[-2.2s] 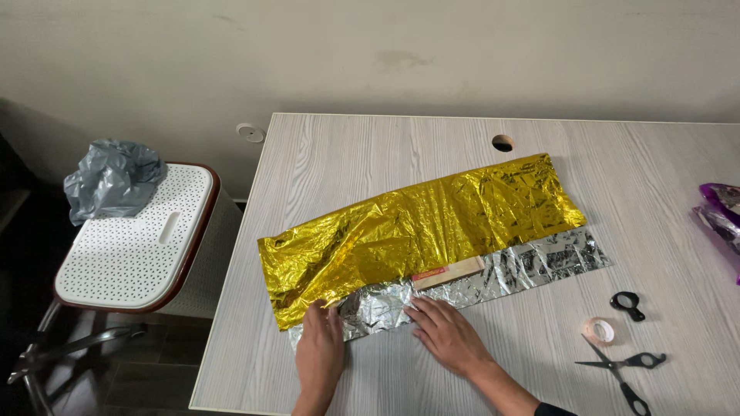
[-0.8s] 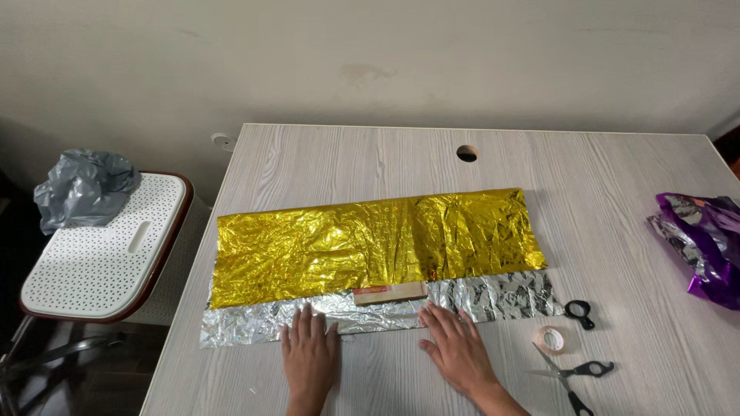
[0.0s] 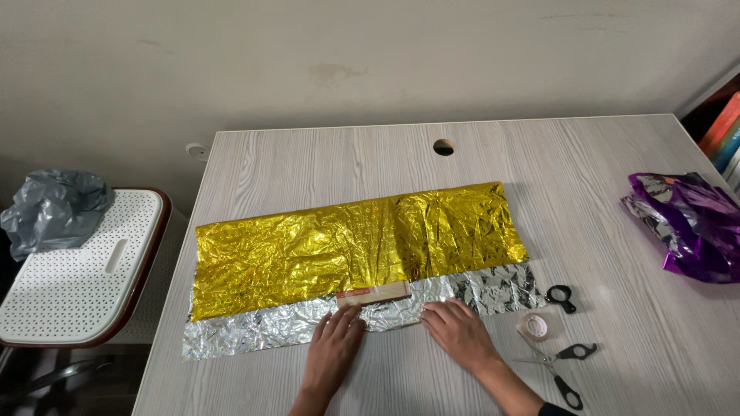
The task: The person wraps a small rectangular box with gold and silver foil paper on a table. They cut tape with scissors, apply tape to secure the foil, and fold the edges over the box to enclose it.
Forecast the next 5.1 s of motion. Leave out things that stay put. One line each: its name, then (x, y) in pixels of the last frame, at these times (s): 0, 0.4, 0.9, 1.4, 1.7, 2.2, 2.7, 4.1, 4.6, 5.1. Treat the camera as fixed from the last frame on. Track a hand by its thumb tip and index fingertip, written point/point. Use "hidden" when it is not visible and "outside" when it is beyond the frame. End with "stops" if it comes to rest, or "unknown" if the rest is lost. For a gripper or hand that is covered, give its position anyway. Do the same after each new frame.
left hand: (359, 334)/(361, 321) (351, 322)/(349, 309) (342, 302)/(342, 287) (350, 289)/(348, 290) (350, 289)/(347, 286) (359, 284)/(353, 289) (404, 289)/(398, 259) (448, 261)/(446, 230) (424, 300)/(393, 255) (405, 294)/(398, 266)
right hand: (426, 326)/(425, 314) (425, 300)/(427, 291) (470, 296)/(470, 285) (490, 271)/(502, 270) (512, 267)/(524, 264) (516, 256)/(513, 241) (477, 264)/(494, 236) (500, 240)/(489, 218) (492, 273)/(484, 259) (481, 293)/(476, 281)

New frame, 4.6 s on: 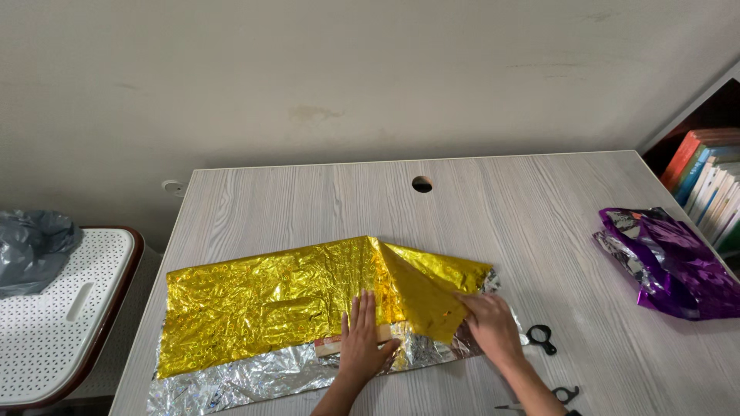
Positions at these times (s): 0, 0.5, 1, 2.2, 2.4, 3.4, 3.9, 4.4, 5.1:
left hand: (399, 340)/(368, 293) (382, 332)/(374, 303) (392, 327)/(377, 289) (384, 348)/(406, 326) (385, 352)/(401, 331) (390, 355)/(407, 328) (393, 354)/(408, 331) (409, 285)/(426, 261) (392, 287)/(409, 275)
right hand: (467, 310)/(459, 295) (457, 331)/(451, 319) (434, 346)/(434, 338) (415, 352)/(405, 357) (414, 357)/(401, 359) (446, 278)/(455, 280) (443, 277)/(453, 278) (446, 282)/(449, 294) (419, 351)/(424, 344)

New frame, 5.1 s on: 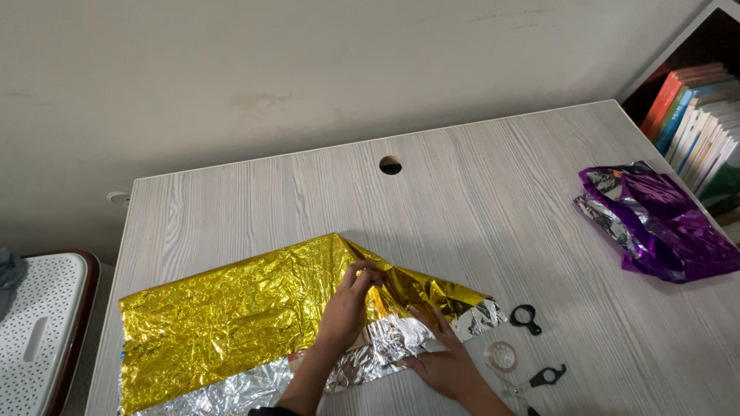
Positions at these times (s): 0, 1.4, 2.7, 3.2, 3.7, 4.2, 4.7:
left hand: (362, 294)/(379, 279) (401, 309)/(396, 276) (382, 296)/(388, 270) (407, 289)/(411, 263) (437, 345)/(409, 284) (423, 342)/(412, 299) (387, 370)/(379, 343)
right hand: (400, 355)/(404, 345) (458, 284)/(463, 287) (420, 271)/(429, 272) (443, 278)/(440, 271) (454, 315)/(463, 291) (467, 313)/(476, 301) (455, 330)/(464, 322)

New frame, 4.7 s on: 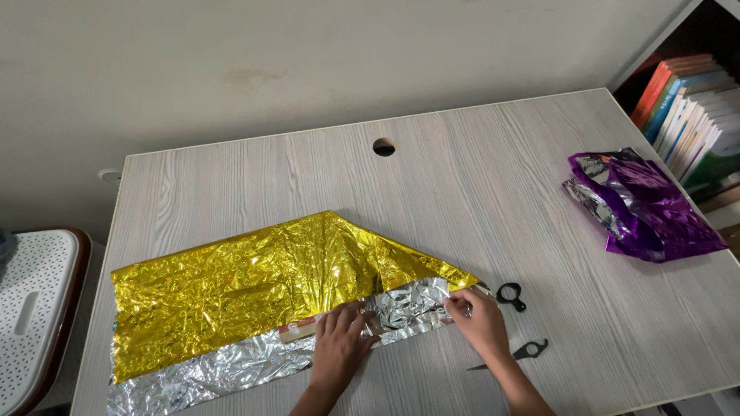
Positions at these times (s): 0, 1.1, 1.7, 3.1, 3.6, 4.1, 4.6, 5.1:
left hand: (377, 338)/(370, 313) (383, 310)/(369, 281) (371, 296)/(376, 272) (371, 336)/(362, 336) (368, 341)/(360, 344) (363, 366)/(363, 336) stops
right hand: (444, 303)/(454, 296) (394, 355)/(405, 326) (395, 359)/(400, 323) (395, 356)/(392, 327) (395, 355)/(389, 329) (394, 355)/(387, 327) (385, 354)/(380, 326) (371, 342)/(362, 317)

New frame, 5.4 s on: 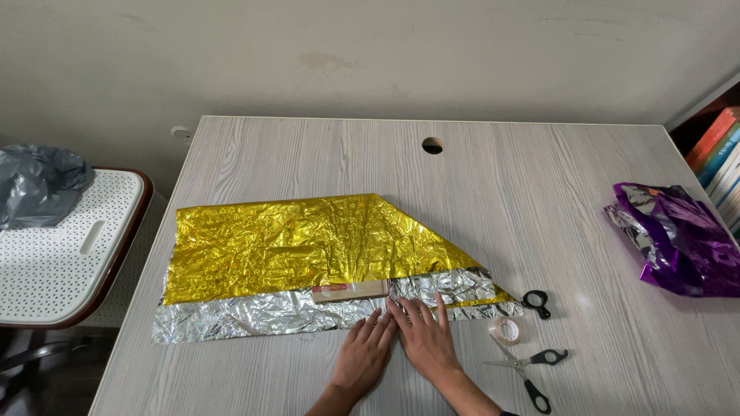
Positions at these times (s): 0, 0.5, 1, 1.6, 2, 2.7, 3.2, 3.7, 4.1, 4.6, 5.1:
black plastic scissor handle piece: (536, 303) (536, 303) (536, 303) (535, 307) (542, 307) (414, 310) (407, 317) (407, 317) (407, 317) (407, 317) (413, 323)
left hand: (387, 345)/(390, 318) (389, 348)/(393, 322) (397, 345)/(397, 316) (398, 344)/(398, 317) (396, 342)/(395, 317) (395, 348)/(393, 330) (389, 343)/(390, 321) (386, 341)/(388, 316) (373, 316)/(373, 307) (348, 283)/(344, 282) (333, 282)/(322, 279)
right hand: (401, 326)/(393, 299) (406, 331)/(403, 301) (481, 356)/(499, 329) (524, 326)/(535, 316) (533, 320)/(538, 315) (413, 327)/(416, 308) (463, 272)/(492, 255) (460, 267)/(475, 273) (405, 279)/(412, 276) (342, 318)/(349, 311) (408, 329)/(419, 316)

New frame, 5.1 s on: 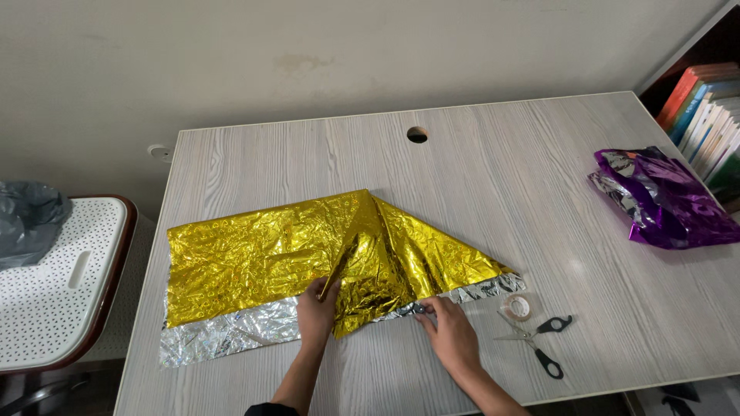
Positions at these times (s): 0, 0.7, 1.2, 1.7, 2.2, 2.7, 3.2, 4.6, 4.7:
black plastic scissor handle piece: (423, 310) (424, 325) stops
left hand: (337, 282)/(325, 281) (320, 281)/(312, 280) (310, 273)/(302, 272) (299, 273)/(298, 273) (298, 273)/(297, 274) (300, 281)/(300, 284) (321, 288)/(311, 261) (351, 304)/(334, 278) (353, 304)/(334, 279)
right hand: (417, 317)/(427, 304) (411, 303)/(410, 274) (380, 307)/(376, 275) (376, 310)/(373, 277) (366, 314)/(365, 282) (321, 285)/(319, 247) (325, 288)/(314, 261) (426, 318)/(435, 291) (436, 323)/(447, 297)

